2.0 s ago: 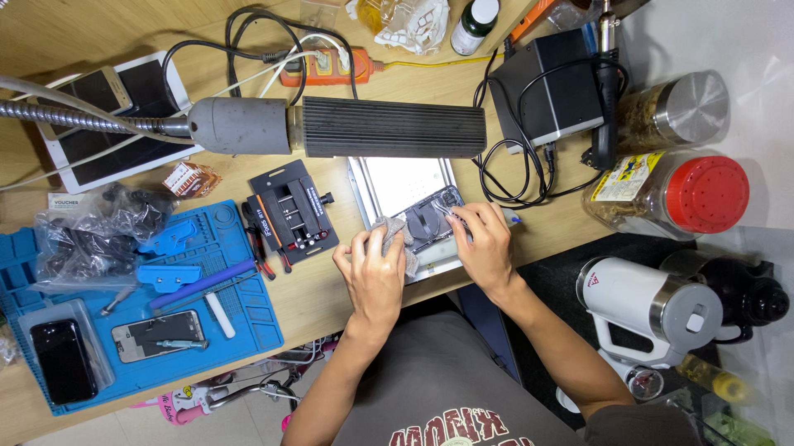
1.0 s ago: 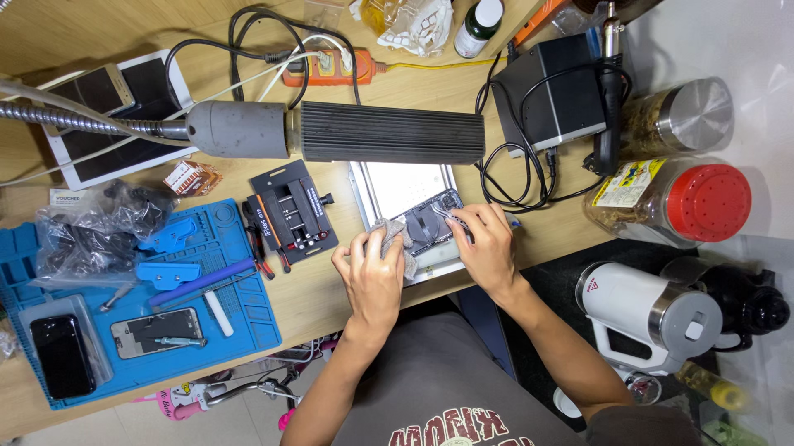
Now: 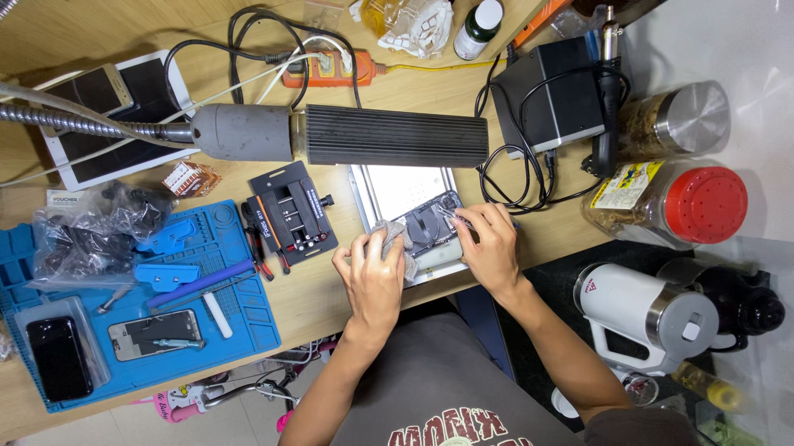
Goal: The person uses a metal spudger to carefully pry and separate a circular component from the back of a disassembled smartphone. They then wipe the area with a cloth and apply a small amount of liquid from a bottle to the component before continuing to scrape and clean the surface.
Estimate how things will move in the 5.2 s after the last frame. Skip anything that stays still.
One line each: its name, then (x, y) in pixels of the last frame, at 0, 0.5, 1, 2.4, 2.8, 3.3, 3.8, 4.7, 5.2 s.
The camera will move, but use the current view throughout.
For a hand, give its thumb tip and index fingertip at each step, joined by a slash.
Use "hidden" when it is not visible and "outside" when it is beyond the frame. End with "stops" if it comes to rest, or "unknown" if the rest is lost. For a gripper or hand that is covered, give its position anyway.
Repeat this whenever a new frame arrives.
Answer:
thin metal spudger: (452, 217) (450, 217) (458, 235) (436, 221) (441, 223) (433, 240) (426, 258) (434, 258) (434, 258)
right hand: (455, 221)/(458, 211) (455, 222)/(458, 212) (471, 239)/(471, 229) (449, 227)/(447, 217) (449, 229)/(446, 215) (430, 258)/(437, 225) (427, 238)/(420, 223) stops

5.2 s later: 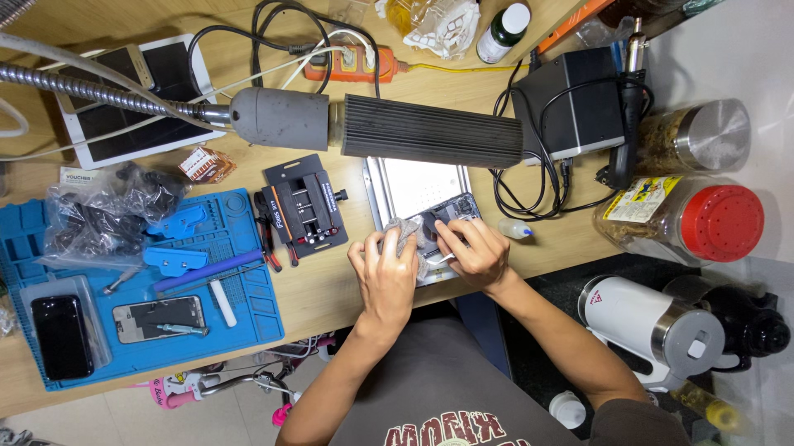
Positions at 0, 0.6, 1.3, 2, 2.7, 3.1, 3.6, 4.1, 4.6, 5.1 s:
right hand: (441, 234)/(439, 221) (447, 234)/(442, 220) (448, 237)/(443, 221) (447, 240)/(445, 221) (448, 234)/(451, 223) (447, 237)/(448, 223) (450, 237)/(450, 223) (449, 235)/(453, 224) (451, 231)/(455, 225) (445, 239)/(446, 225)

